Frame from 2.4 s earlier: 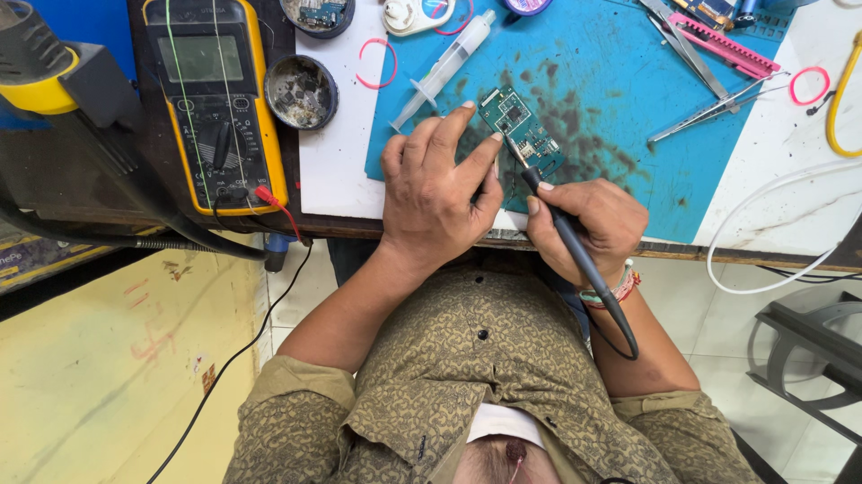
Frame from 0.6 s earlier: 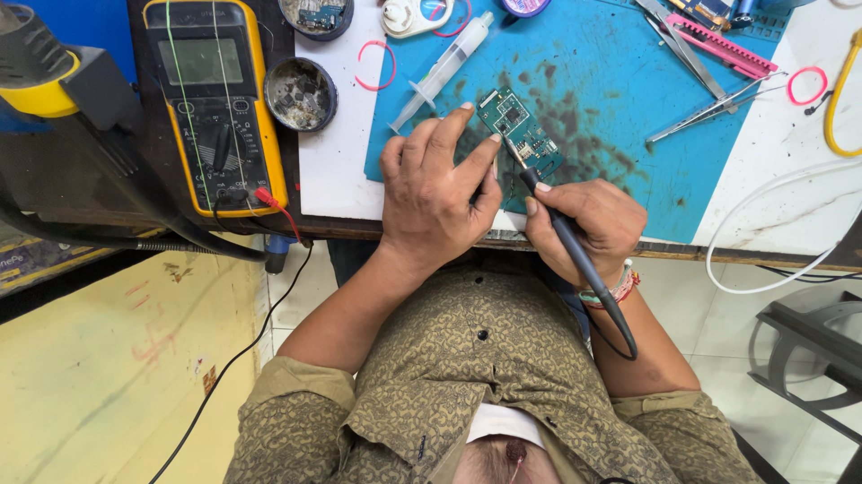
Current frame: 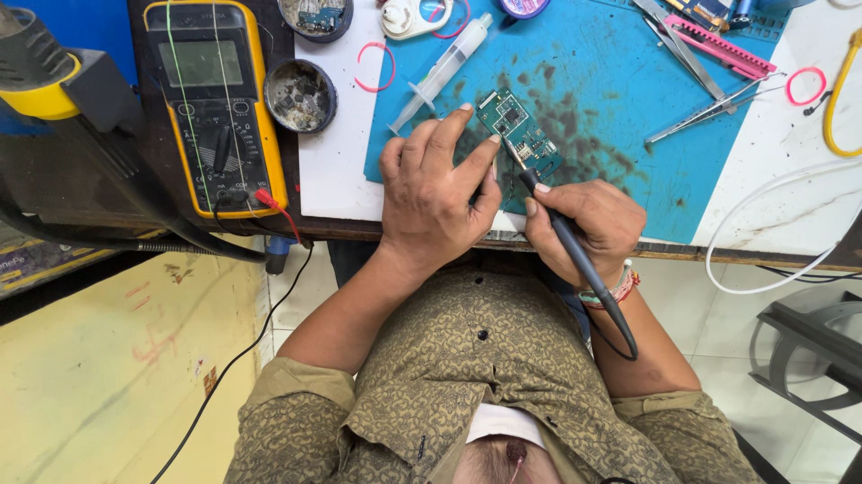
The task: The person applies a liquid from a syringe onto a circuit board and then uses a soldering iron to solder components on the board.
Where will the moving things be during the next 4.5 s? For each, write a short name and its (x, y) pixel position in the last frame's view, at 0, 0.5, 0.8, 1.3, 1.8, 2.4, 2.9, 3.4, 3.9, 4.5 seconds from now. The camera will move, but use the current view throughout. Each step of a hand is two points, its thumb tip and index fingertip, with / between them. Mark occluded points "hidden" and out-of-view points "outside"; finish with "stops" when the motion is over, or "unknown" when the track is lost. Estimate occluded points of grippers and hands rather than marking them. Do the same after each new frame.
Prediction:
soldering iron with dark blue handle: (559, 223) (579, 230) (600, 215) (596, 224) (570, 223) stops
green circuit board: (519, 133) (519, 134) (529, 137) (535, 114) (522, 114) stops
left hand: (492, 175)/(492, 139) (489, 175)/(491, 126) (501, 162)/(525, 96) (513, 164)/(490, 114) (501, 173)/(497, 152) stops
right hand: (533, 201)/(543, 191) (559, 204)/(571, 193) (587, 198)/(607, 177) (571, 194)/(589, 183) (543, 196)/(558, 187) (539, 195)/(551, 187) stops

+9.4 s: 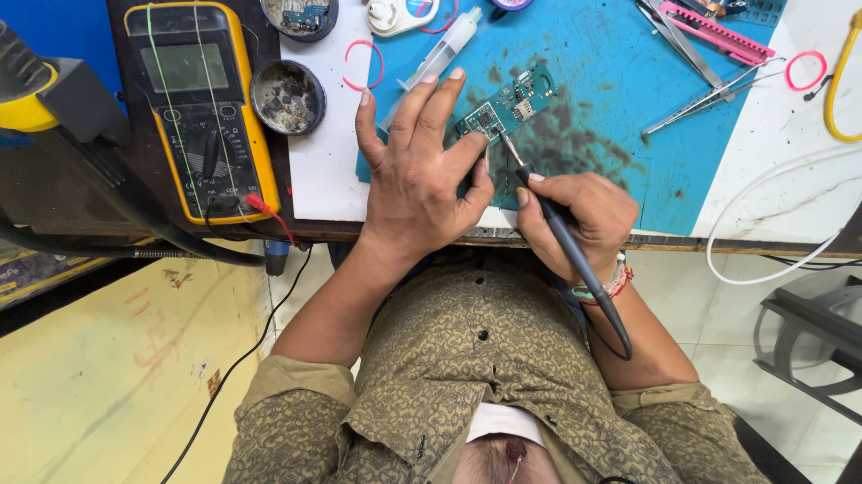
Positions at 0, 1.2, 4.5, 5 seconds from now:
soldering iron with dark blue handle: (554, 221) (553, 221) (678, 39) (583, 207)
left hand: (488, 165)/(475, 148) (488, 166)/(476, 149) (485, 166)/(475, 111) (489, 166)/(476, 109)
right hand: (524, 190)/(535, 181) (523, 189)/(535, 181) outside (557, 172)/(571, 154)

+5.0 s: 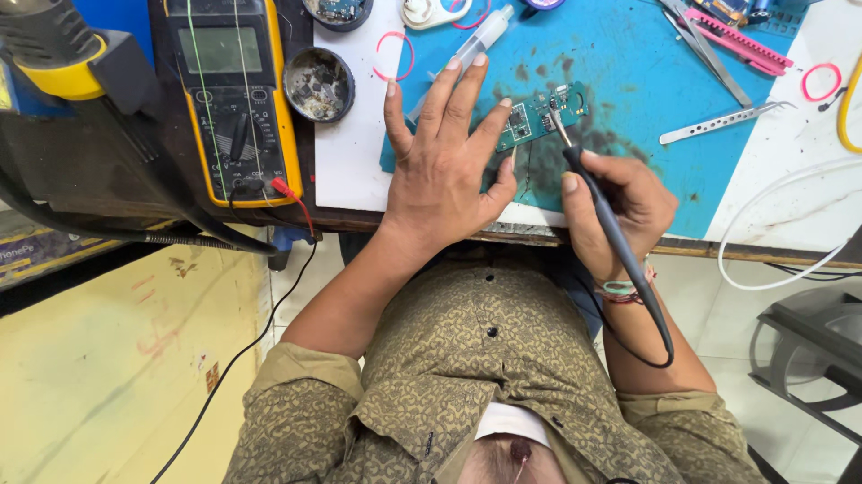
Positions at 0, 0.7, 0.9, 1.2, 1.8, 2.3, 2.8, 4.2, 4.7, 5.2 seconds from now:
soldering iron with dark blue handle: (602, 208) (582, 222) stops
right hand: (578, 173)/(592, 157) (551, 185)/(567, 182) stops

